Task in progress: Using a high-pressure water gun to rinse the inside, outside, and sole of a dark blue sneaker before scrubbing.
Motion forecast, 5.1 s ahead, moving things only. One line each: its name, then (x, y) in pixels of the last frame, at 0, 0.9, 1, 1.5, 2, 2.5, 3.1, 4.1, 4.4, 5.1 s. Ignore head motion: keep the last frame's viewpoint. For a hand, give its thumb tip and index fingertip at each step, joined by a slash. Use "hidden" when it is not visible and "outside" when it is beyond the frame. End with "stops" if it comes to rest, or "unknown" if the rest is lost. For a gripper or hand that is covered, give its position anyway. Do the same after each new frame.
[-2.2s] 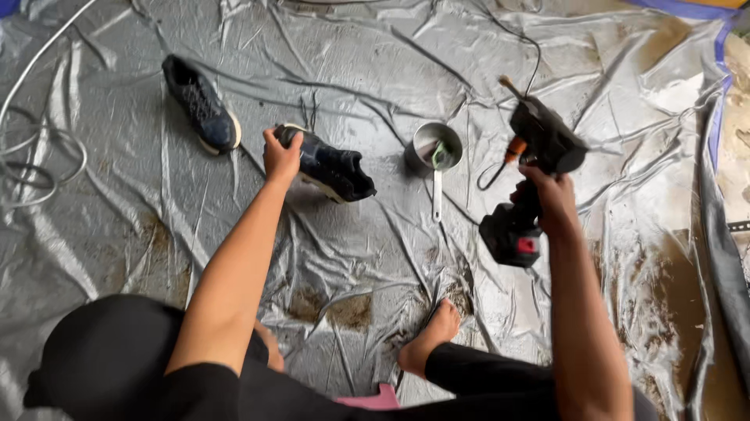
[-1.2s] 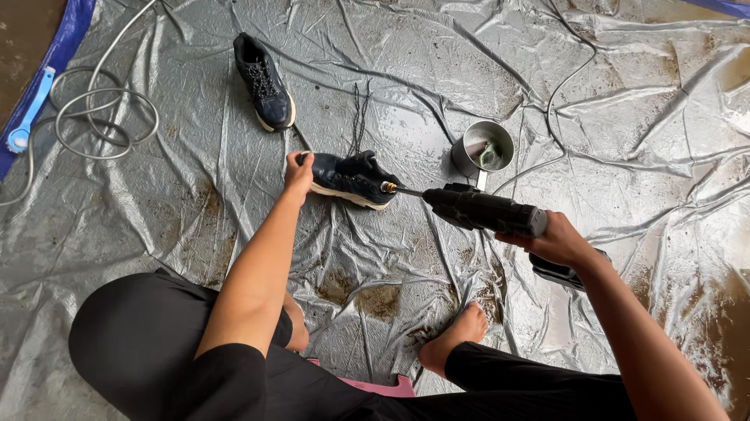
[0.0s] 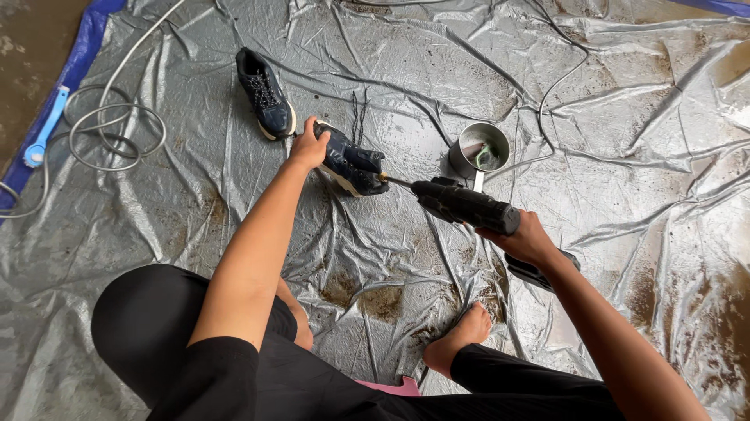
dark blue sneaker with cream sole: (348, 161) (343, 167) (348, 167) (353, 165) (353, 168) (356, 162) (345, 155) (331, 155) (340, 166) (342, 150)
black cordless high-pressure water gun: (471, 209) (460, 221) (461, 217) (476, 208) (475, 210) (475, 215) (467, 211) (444, 197) (452, 202) (481, 202)
left hand: (328, 131)/(315, 118) (310, 142)/(305, 131) (307, 138)/(304, 130) (313, 129)/(314, 124) (334, 132)/(331, 120) (350, 136)/(344, 117) (333, 126)/(320, 115) (312, 126)/(298, 123) (305, 133)/(301, 137) (320, 110)/(313, 111)
right hand: (481, 232)/(493, 225) (463, 243)/(468, 237) (467, 240)/(473, 238) (480, 234)/(494, 249) (481, 230)/(498, 242) (484, 237)/(494, 229) (475, 236)/(484, 227) (447, 216)/(456, 220) (453, 225)/(461, 229) (486, 223)/(499, 234)

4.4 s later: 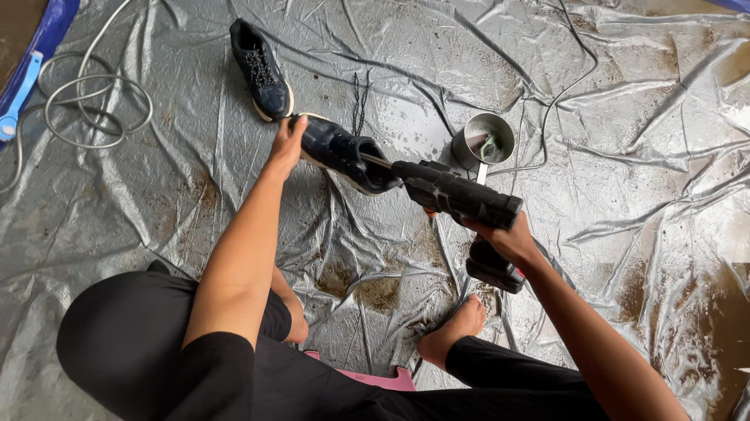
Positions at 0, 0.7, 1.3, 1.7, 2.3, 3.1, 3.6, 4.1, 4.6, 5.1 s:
dark blue sneaker with cream sole: (342, 153) (347, 138) (347, 136) (351, 136) (360, 123) (368, 122) (340, 106) (345, 115) (342, 132) (348, 148)
black cordless high-pressure water gun: (462, 199) (493, 201) (499, 202) (494, 206) (491, 202) (498, 195) (509, 196) (505, 192) (481, 205) (480, 211)
left hand: (307, 117)/(301, 121) (326, 94)/(317, 94) (331, 96)/(318, 89) (345, 98)/(329, 87) (347, 86)/(333, 77) (313, 79)/(317, 86) (288, 70)/(285, 75) (295, 79)/(292, 85) (302, 84)/(295, 92) (300, 100)/(290, 113)
right hand: (461, 222)/(470, 227) (497, 222)/(509, 234) (503, 223)/(512, 230) (499, 226)/(510, 229) (493, 227)/(501, 233) (490, 222)/(495, 238) (504, 227)/(503, 230) (498, 222)/(499, 228) (475, 231)/(478, 236) (474, 236)/(478, 242)

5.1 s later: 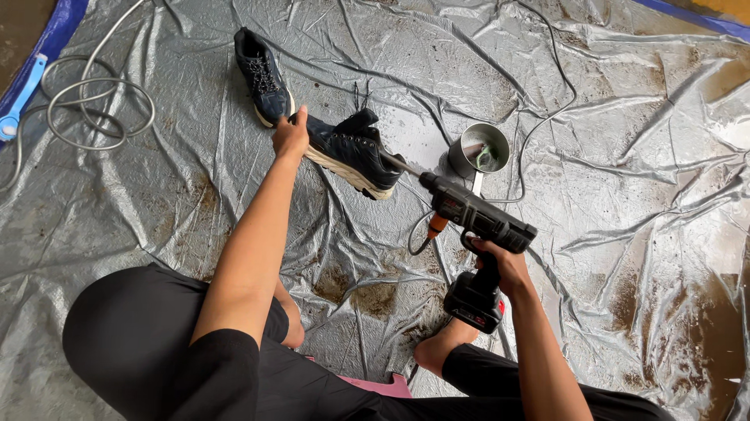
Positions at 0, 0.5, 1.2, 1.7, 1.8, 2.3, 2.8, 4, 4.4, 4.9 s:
black cordless high-pressure water gun: (478, 218) (474, 219) (474, 214) (481, 212) (483, 212) (504, 220) (521, 225) (508, 227) (493, 227) (548, 233)
left hand: (303, 106)/(292, 119) (310, 117)/(293, 127) (333, 110)/(313, 108) (350, 112)/(328, 109) (351, 116)/(327, 112) (361, 118)/(329, 116) (361, 124)/(328, 121) (353, 122)/(332, 124) (355, 119)/(335, 125) (383, 141)/(379, 128)
right hand: (472, 242)/(475, 248) (472, 244)/(472, 246) (474, 239)/(479, 245) (483, 236)/(492, 243) (484, 235)/(494, 245) (504, 244)/(527, 258) (534, 261)/(545, 245) (514, 258)/(535, 257) (500, 254)/(518, 256) (562, 269)/(581, 244)

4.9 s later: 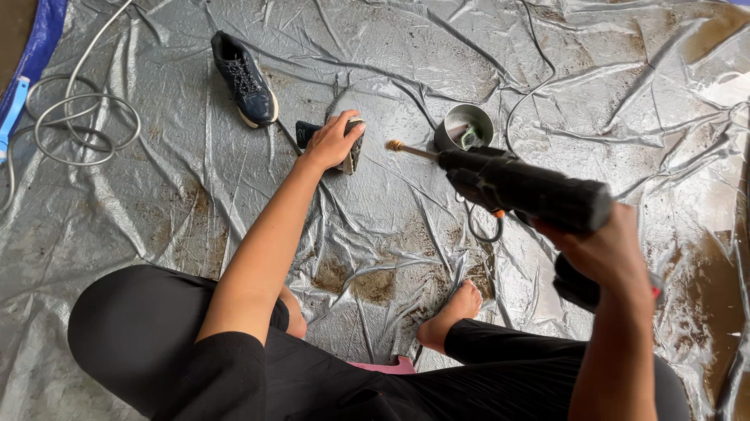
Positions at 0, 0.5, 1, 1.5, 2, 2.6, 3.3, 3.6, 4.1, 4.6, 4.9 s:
black cordless high-pressure water gun: (525, 194) (523, 187) (508, 183) (502, 183) (483, 186) (465, 185) (463, 185) (461, 184) stops
left hand: (362, 125)/(358, 113) (361, 125)/(356, 119) (355, 120)/(350, 113) (355, 119)/(349, 113) (343, 119)/(341, 112) (340, 120)/(337, 111) (340, 117)/(336, 109) (341, 117)/(336, 110) (342, 116)/(336, 110) (333, 116)/(330, 109) (329, 117)/(326, 109)
right hand: (541, 226)/(557, 200) (533, 218)/(543, 204) (513, 211)/(525, 221) (506, 210)/(517, 218) (490, 212)/(500, 218) (467, 209)/(478, 219) (465, 207)/(475, 213) (464, 207)/(472, 213) (463, 206)/(471, 215) (461, 209)/(471, 218) (457, 213)/(465, 220)

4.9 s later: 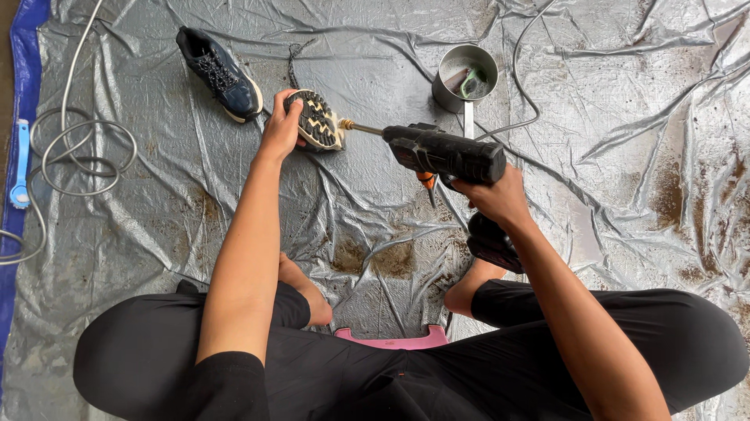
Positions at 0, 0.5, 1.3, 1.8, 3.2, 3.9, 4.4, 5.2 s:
black cordless high-pressure water gun: (445, 156) (439, 160) (438, 157) (438, 159) (439, 170) (436, 175) (440, 173) (444, 166)

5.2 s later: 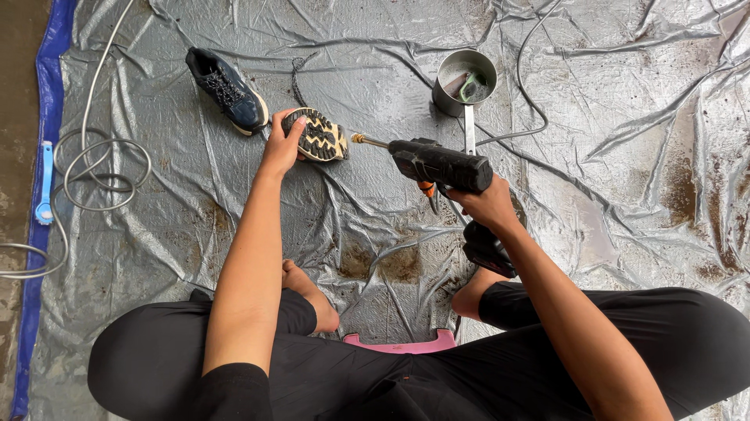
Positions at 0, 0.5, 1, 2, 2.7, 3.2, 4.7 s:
black cordless high-pressure water gun: (442, 167) (446, 165) (446, 175) (442, 175) (445, 170) (460, 162) (455, 159)
right hand: (447, 194)/(459, 202) (451, 193)/(463, 200) (458, 196)/(477, 204) (453, 195)/(471, 203) (457, 192)/(472, 195) (472, 193)/(488, 201) (467, 189)/(483, 198)

